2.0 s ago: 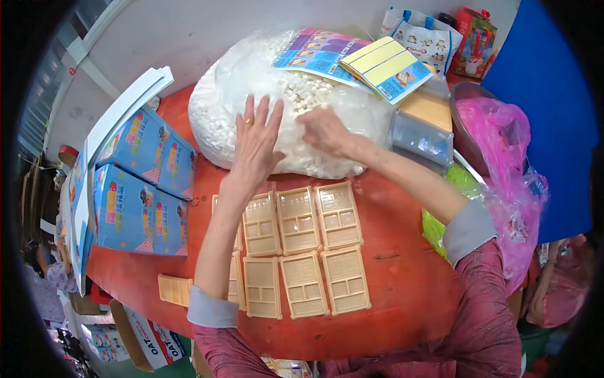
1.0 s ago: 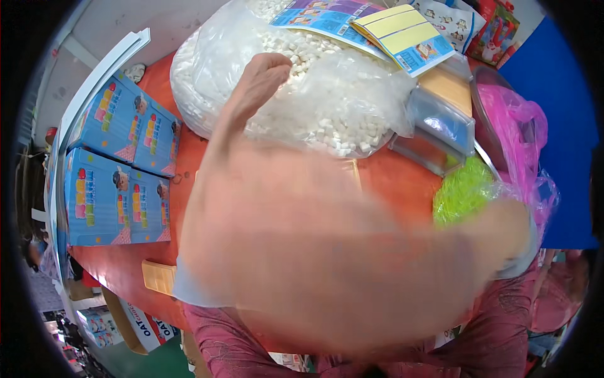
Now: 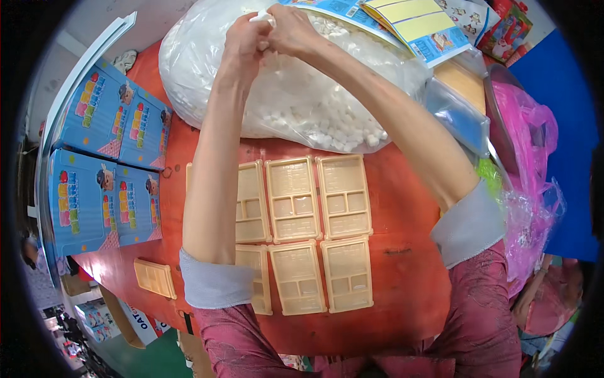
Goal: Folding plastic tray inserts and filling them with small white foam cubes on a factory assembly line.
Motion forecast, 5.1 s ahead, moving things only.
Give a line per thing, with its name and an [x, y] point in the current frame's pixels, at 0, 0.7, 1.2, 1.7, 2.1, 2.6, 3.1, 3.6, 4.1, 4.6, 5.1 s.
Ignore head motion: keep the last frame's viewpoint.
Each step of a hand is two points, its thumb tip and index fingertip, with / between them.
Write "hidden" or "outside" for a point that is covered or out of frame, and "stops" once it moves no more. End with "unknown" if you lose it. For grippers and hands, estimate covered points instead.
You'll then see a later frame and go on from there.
handful of white foam cubes: [263, 26] [292, 70] [342, 156] [340, 167] [293, 173] [281, 169] [268, 173] [269, 172] [273, 177] [272, 191] [274, 188]
left hand: [270, 24]/[269, 17] [288, 48]/[289, 53] [339, 138]/[339, 140] [337, 153]/[334, 152] [307, 156]/[304, 154] [289, 171]/[287, 156] [281, 179]/[272, 161] [278, 177]/[274, 159] [276, 183]/[278, 174] [278, 199]/[279, 192] [277, 192]/[276, 185]
right hand: [258, 42]/[269, 23] [293, 86]/[293, 59] [351, 160]/[339, 136] [362, 159]/[346, 146] [358, 157]/[344, 146] [300, 169]/[291, 156] [305, 176]/[290, 157] [288, 176]/[283, 160] [302, 173]/[297, 170] [304, 185]/[304, 183] [302, 178]/[301, 174]

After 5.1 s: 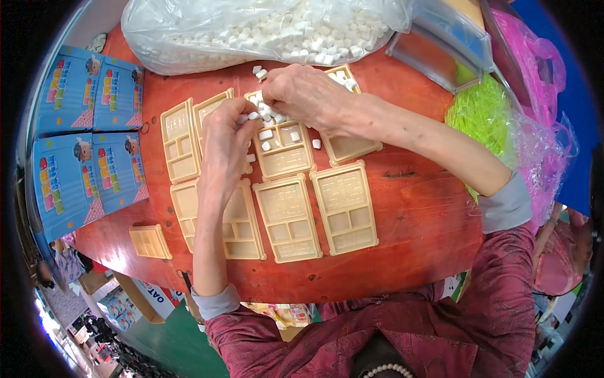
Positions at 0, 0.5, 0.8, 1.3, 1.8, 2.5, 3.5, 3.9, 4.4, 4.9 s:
handful of white foam cubes: [249, 117] [259, 114] [258, 113] [258, 116] [256, 114] [179, 132] [195, 134] [176, 133] [198, 111] [201, 114]
left hand: [253, 122]/[251, 114] [264, 117]/[262, 108] [261, 119]/[259, 111] [263, 121]/[262, 115] [260, 119]/[260, 114] [191, 130]/[191, 127] [197, 106]/[208, 103] [173, 115]/[184, 108] [181, 118]/[187, 102] [186, 119]/[183, 104]
right hand: [278, 101]/[277, 98] [284, 101]/[278, 96] [280, 104]/[278, 100] [276, 111]/[272, 105] [302, 71]/[307, 68] [204, 104]/[212, 106] [194, 90]/[205, 103] [189, 97]/[187, 98] [201, 104]/[190, 98] [200, 96]/[178, 96]

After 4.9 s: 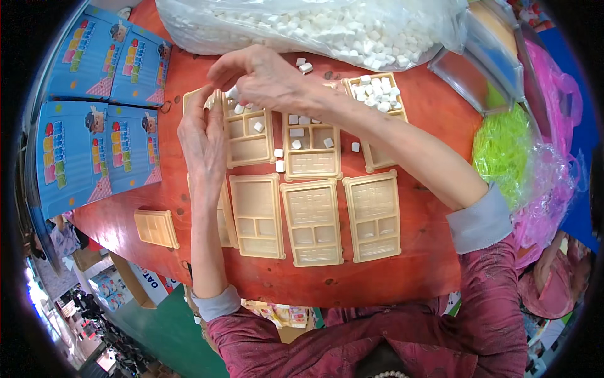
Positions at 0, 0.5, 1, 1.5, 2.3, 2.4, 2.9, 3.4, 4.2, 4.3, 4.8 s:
left hand: [217, 103]/[215, 87] [231, 111]/[230, 97] [230, 106]/[226, 101] [225, 104]/[223, 97] [274, 168]/[279, 154] [274, 165]/[279, 155] [272, 153]/[274, 149] [233, 111]/[227, 103] [233, 121]/[237, 113] [233, 123]/[237, 114] [239, 119]/[242, 98]
right hand: [237, 81]/[212, 78] [252, 59]/[228, 58] [298, 77]/[296, 76] [251, 84]/[253, 80] [368, 145]/[352, 129] [366, 143]/[351, 129] [354, 132]/[352, 123] [255, 97]/[253, 90] [272, 137]/[265, 134] [270, 138]/[263, 135] [257, 87]/[253, 79]

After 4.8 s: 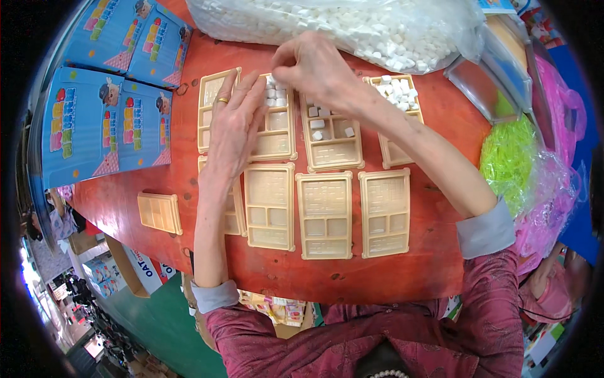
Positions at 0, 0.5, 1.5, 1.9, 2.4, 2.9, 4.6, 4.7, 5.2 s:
left hand: [258, 106]/[263, 85] [260, 110]/[255, 89] [258, 119]/[253, 97] [257, 119]/[252, 94] [285, 128]/[265, 84] [282, 128]/[263, 85] [317, 126]/[309, 102] [317, 127]/[309, 108] [309, 114]/[308, 92]
right hand: [280, 75]/[276, 68] [274, 76]/[280, 73] [265, 79]/[269, 74] [261, 81]/[262, 79] [286, 85]/[281, 84] [286, 74]/[286, 70] [321, 82]/[325, 81] [323, 79]/[328, 78] [326, 84]/[331, 80]

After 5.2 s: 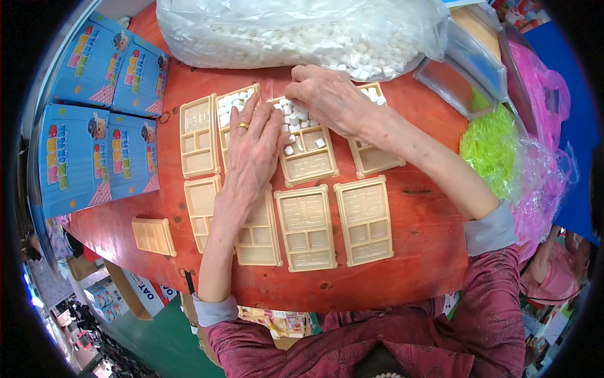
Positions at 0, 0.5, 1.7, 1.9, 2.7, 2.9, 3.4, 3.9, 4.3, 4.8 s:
small white foam cube: hidden hidden hidden hidden [328, 83] [347, 79] [354, 91] hidden hidden hidden
left hand: [283, 132]/[281, 111] [275, 117]/[274, 110] [273, 105]/[271, 97] [273, 102]/[271, 93] [314, 158]/[302, 101] [313, 153]/[306, 95] [355, 116]/[360, 99] [356, 114]/[359, 107] [314, 115]/[317, 105] [225, 103]/[223, 94]
right hand: [297, 101]/[302, 97] [300, 119]/[304, 113] [310, 108]/[310, 99] [308, 108]/[310, 100] [340, 84]/[342, 82] [357, 79]/[360, 77] [382, 104]/[381, 96] [372, 110]/[365, 98] [335, 109]/[330, 99] [235, 91]/[236, 83]

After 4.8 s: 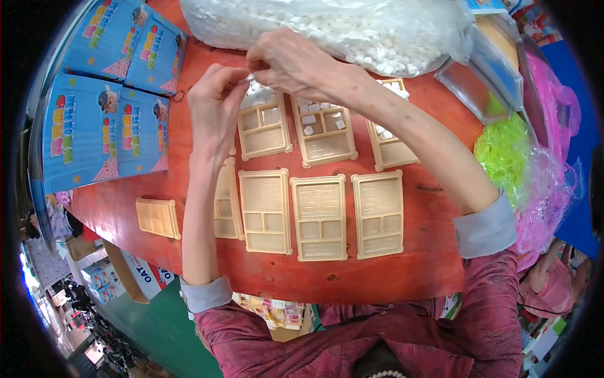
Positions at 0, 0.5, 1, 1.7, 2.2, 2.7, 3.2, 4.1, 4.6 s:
left hand: [244, 85]/[243, 76] [246, 87]/[247, 80] [201, 94]/[201, 88] [208, 98]/[208, 90] [266, 101]/[267, 85] [287, 120]/[272, 74] [341, 108]/[346, 67] [368, 133]/[367, 91] [379, 150]/[385, 97]
right hand: [256, 73]/[257, 65] [272, 77]/[271, 74] [276, 73]/[279, 70] [264, 38]/[258, 31] [386, 82]/[386, 76] [397, 83]/[396, 75] [402, 95]/[398, 85] [393, 93]/[392, 87] [401, 108]/[400, 101]

